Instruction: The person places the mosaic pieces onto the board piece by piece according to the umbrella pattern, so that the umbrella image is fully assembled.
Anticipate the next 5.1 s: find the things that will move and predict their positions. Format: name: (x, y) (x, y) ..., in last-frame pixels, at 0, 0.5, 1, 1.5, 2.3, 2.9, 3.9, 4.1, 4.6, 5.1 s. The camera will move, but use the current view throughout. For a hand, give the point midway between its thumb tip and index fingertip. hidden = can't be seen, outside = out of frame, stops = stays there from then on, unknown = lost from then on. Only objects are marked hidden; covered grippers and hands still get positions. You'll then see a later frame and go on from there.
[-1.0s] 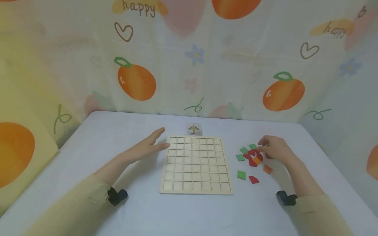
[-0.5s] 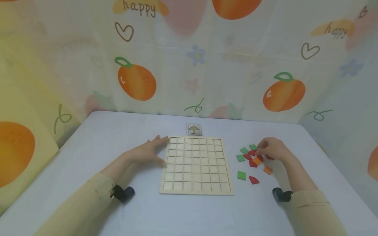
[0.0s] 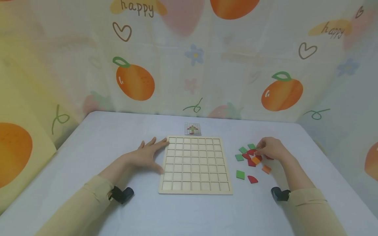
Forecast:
red triangle mosaic piece: (257, 152) (257, 153) (257, 152) (256, 151) (239, 135) (212, 133) (195, 146) stops
right hand: (252, 151) (252, 153) (252, 152) (250, 151) (234, 136) (209, 133) (191, 144) stops

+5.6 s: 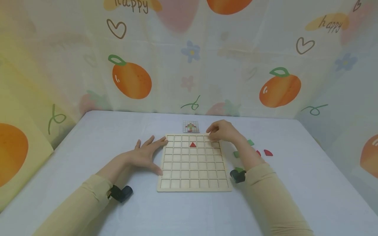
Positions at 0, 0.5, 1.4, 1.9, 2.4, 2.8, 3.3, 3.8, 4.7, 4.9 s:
red quarter-circle mosaic piece: (268, 153) (268, 153) (268, 153) (268, 153) (267, 152) (267, 151) (262, 144) (246, 139) (210, 144) (207, 144)
right hand: (205, 135) (222, 132) (246, 137) (253, 139) (262, 153) (263, 153) (257, 143) (241, 137) (206, 143) (202, 144)

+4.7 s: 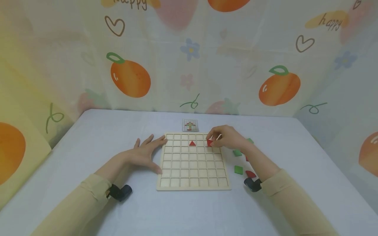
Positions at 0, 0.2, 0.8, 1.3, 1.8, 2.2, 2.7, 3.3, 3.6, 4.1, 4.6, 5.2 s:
red quarter-circle mosaic piece: (210, 143) (206, 143) (200, 148) stops
right hand: (205, 142) (201, 142) (197, 146) (198, 147) (198, 148) (198, 147) (208, 141) (230, 139) (239, 141) (245, 145) stops

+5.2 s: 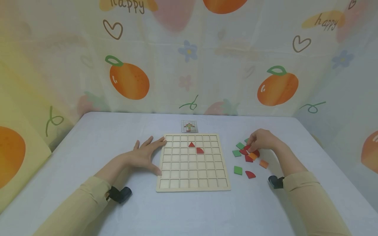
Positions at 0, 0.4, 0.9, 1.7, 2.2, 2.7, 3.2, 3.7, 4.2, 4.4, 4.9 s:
red quarter-circle mosaic piece: (247, 147) (248, 147) (247, 146) (233, 143) (222, 144) (214, 149) (209, 152) (209, 157) stops
right hand: (243, 148) (243, 148) (242, 148) (227, 142) (216, 144) (207, 149) (202, 152) stops

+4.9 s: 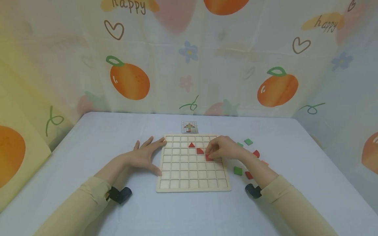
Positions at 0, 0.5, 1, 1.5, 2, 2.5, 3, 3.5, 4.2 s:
right hand: (204, 155) (209, 149) (224, 141) (236, 137) (244, 137) (245, 141) (245, 142) (244, 141) (241, 134)

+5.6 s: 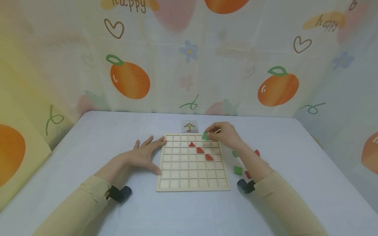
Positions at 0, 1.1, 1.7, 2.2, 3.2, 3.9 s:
green square mosaic piece: (206, 136) (192, 149) stops
right hand: (202, 134) (189, 145) (189, 147) (189, 147) (214, 134) (231, 139)

